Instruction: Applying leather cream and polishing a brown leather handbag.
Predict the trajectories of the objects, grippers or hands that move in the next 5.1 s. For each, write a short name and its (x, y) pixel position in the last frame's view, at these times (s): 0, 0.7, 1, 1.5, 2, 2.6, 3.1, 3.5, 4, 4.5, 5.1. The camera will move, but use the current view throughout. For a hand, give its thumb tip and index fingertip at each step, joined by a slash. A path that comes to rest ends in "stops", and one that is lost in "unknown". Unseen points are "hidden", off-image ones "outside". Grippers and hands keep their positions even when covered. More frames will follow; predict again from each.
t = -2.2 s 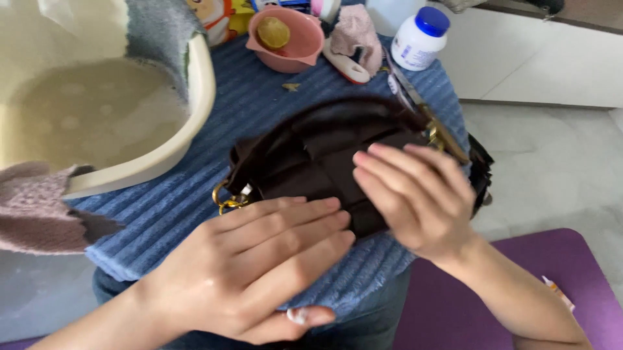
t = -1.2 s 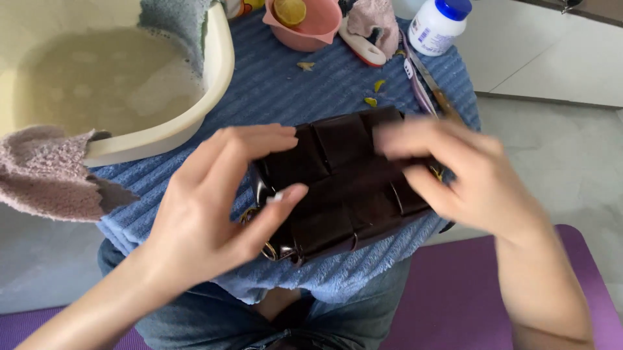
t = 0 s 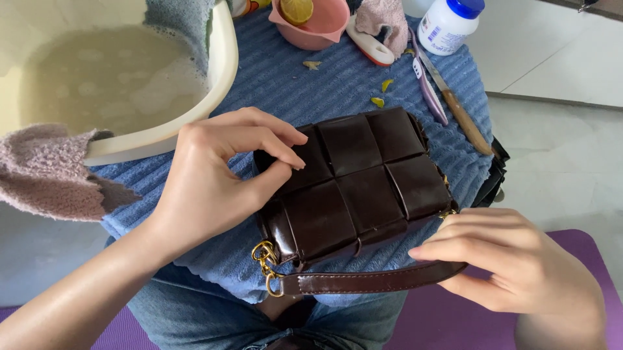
dark brown leather handbag: (350, 185) (353, 185) (342, 185) (332, 180) (329, 181) (331, 180) (346, 185) (353, 177) (355, 170) (361, 182) (354, 186)
left hand: (285, 169)/(292, 171) (271, 185)/(297, 148) (320, 250)/(260, 132) (338, 268)/(245, 149) (340, 271)/(239, 149) (337, 271)/(242, 149) (339, 271)/(267, 149) (344, 270)/(357, 207) (381, 305)/(409, 205) (379, 248)/(389, 121) (364, 260)/(323, 103)
right hand: (442, 284)/(421, 254) (417, 291)/(406, 254) (349, 247)/(324, 166) (340, 235)/(300, 174) (326, 184)/(285, 127) (408, 225)/(341, 216) (456, 243)/(384, 219) (473, 228)/(400, 210) (448, 266)/(399, 202) (462, 222)/(420, 173) (344, 223)/(309, 144)

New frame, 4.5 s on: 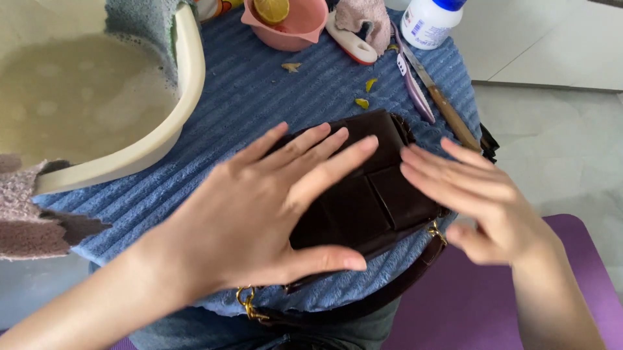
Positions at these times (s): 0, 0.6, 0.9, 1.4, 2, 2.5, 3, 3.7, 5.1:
dark brown leather handbag: (343, 194) (335, 200) (338, 200) (340, 197) (331, 199) (333, 198) (333, 199) (340, 200) (355, 180)
left hand: (363, 269)/(367, 132) (350, 278)/(294, 117) (355, 270)/(298, 117) (353, 269)/(296, 121) (352, 271)/(309, 127) (353, 272)/(310, 131) (350, 266)/(306, 129) (290, 197)/(216, 96) (386, 278)/(268, 134)
right hand: (450, 232)/(406, 178) (328, 239)/(287, 155) (341, 146)/(347, 84) (325, 256)/(278, 194) (358, 296)/(340, 186) (359, 312)/(327, 197) (379, 250)/(355, 153) (391, 131)/(372, 101) (388, 207)/(453, 168)

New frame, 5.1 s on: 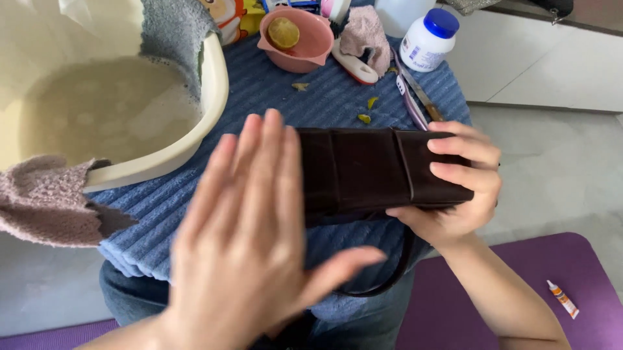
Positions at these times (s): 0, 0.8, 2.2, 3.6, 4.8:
dark brown leather handbag: (355, 175) (353, 165) (353, 157) (355, 167) (359, 189)
left hand: (380, 254)/(283, 132) (369, 232)/(274, 116) (304, 203)/(255, 135) (287, 206)/(240, 129) (372, 245)/(321, 151)
right hand: (386, 203)/(441, 166) (357, 210)/(430, 110) (391, 201)/(407, 168) (393, 191)/(436, 132) (403, 162)/(442, 131)

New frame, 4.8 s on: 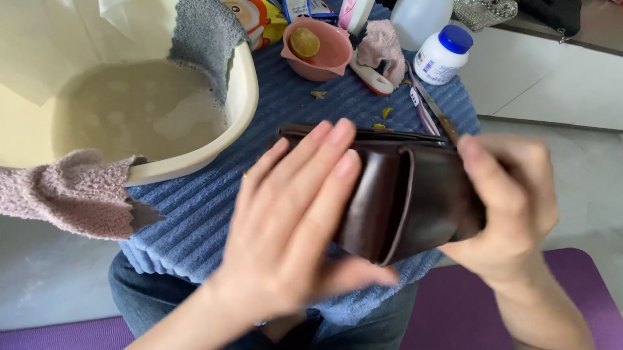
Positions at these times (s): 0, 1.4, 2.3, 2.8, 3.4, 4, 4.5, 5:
dark brown leather handbag: (385, 194) (397, 195) (356, 210) (359, 200) (334, 170) (341, 164) (338, 162) (345, 180)
left hand: (398, 246)/(357, 157) (364, 260)/(368, 253) (325, 279)/(338, 288) (319, 265)/(323, 275) (324, 238)/(330, 249) (336, 210)/(348, 222) (321, 199)/(324, 212) (304, 229)/(299, 228)
right hand: (423, 171)/(464, 143) (425, 265)/(429, 260) (428, 199)/(437, 211) (381, 262)/(516, 161) (321, 278)/(409, 206) (325, 265)/(431, 176) (350, 309)/(409, 212) (349, 311)/(372, 229)

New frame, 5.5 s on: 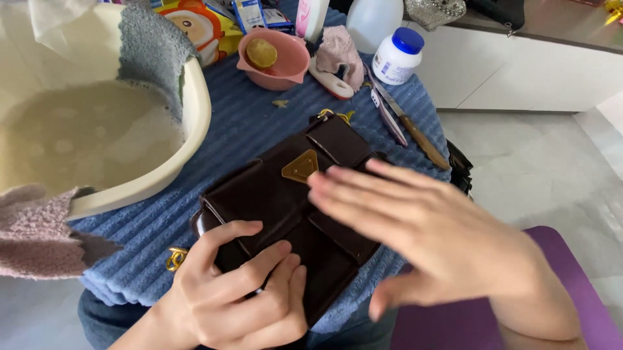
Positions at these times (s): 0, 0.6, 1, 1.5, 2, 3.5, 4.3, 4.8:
dark brown leather handbag: (297, 214) (306, 226) (311, 227) (306, 229) (317, 218) (312, 228) (311, 246) (317, 241)
left hand: (298, 261)/(305, 280) (307, 278)/(312, 286) (303, 289)/(308, 286) (299, 288)/(299, 285) (302, 296)/(306, 289) (282, 252)/(244, 186) (274, 298)/(210, 225) (281, 315)/(228, 211)
right hand: (372, 321)/(318, 192) (291, 240)/(244, 171) (313, 175)/(291, 155) (332, 263)/(311, 167) (343, 325)/(290, 235) (356, 206)/(344, 146) (366, 204)/(376, 201) (383, 212)/(363, 158)

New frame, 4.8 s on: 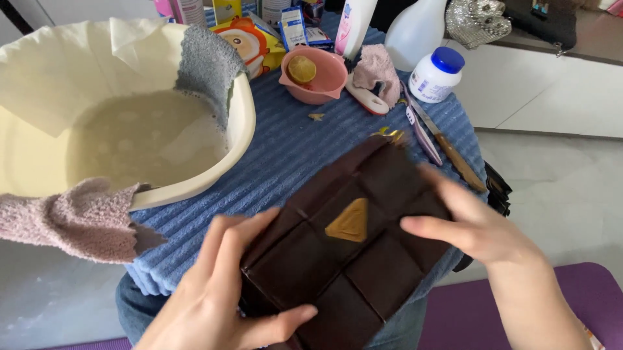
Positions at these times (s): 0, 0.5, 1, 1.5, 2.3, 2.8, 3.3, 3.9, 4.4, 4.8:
dark brown leather handbag: (346, 248) (351, 187) (355, 191) (360, 194) (355, 190) (353, 191) (363, 188) (363, 182) (359, 187) (364, 186)
left hand: (310, 315)/(266, 213) (322, 225)/(330, 176) (339, 228)/(322, 194) (332, 237)/(319, 209) (333, 235)/(315, 200) (333, 231)/(330, 194) (305, 239)/(299, 166) (358, 196)/(374, 138) (326, 253)/(342, 212) (349, 231)/(327, 141)
right hand: (411, 225)/(392, 171) (395, 220)/(399, 197) (342, 267)/(384, 138) (347, 255)/(374, 147) (356, 246)/(398, 174) (338, 226)/(352, 145) (394, 227)/(400, 148) (362, 206)/(389, 138) (405, 201)/(426, 191) (377, 228)/(405, 136)

